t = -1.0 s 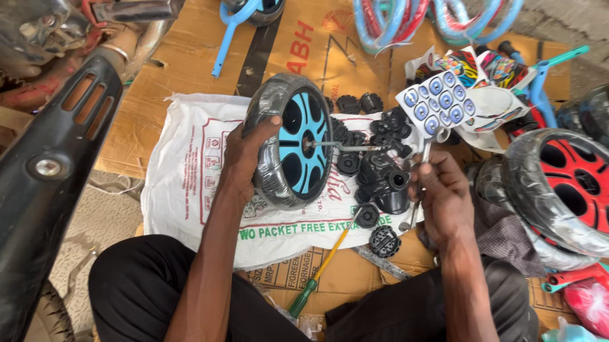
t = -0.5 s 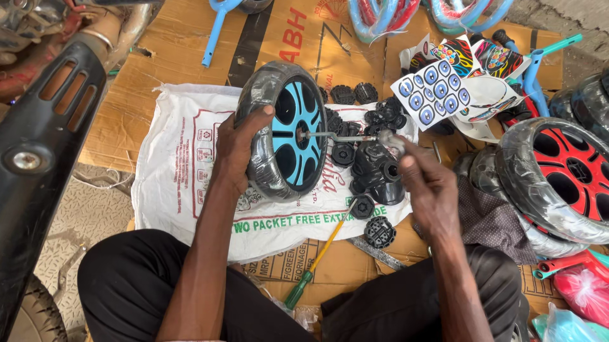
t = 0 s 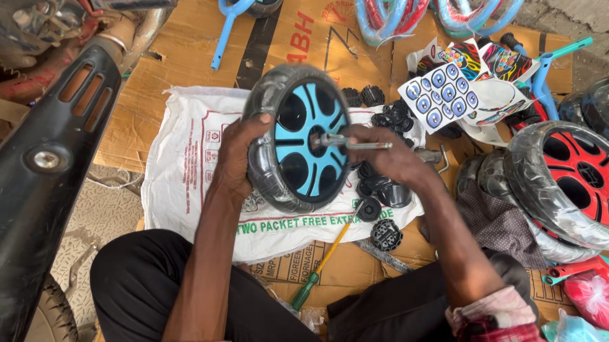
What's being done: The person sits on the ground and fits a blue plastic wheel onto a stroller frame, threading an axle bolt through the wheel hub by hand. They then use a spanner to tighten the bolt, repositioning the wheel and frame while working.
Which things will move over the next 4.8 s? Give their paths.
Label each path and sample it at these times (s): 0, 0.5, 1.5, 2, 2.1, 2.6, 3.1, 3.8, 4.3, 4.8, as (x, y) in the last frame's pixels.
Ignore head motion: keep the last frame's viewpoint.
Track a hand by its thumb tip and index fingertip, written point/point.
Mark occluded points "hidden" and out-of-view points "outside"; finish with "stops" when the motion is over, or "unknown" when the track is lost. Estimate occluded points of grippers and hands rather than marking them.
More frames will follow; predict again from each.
blue and black wheel with metal crank axle: (301, 139) (305, 140) (304, 118) (271, 93) (285, 115) (292, 98) (308, 128) (312, 121) (307, 128) (310, 128)
steel spanner: (343, 141) (349, 147) (337, 163) (324, 144) (307, 190) (361, 134) (375, 69) (349, 185) (361, 190) (360, 188)
left hand: (266, 117)/(278, 113) (268, 123)/(282, 120) (309, 143)/(294, 119) (278, 111)/(266, 97) (293, 129)/(280, 112) (261, 115)/(263, 105) (292, 143)/(290, 123) (282, 132)/(285, 116) stops
right hand: (346, 146)/(335, 142) (337, 155)/(329, 137) (339, 160)/(329, 145) (360, 191)/(353, 184) (314, 227)/(326, 214) (389, 139)/(385, 140) (416, 18)/(423, 30) (338, 151)/(341, 149) (325, 154)/(336, 147) (328, 153)/(338, 147)

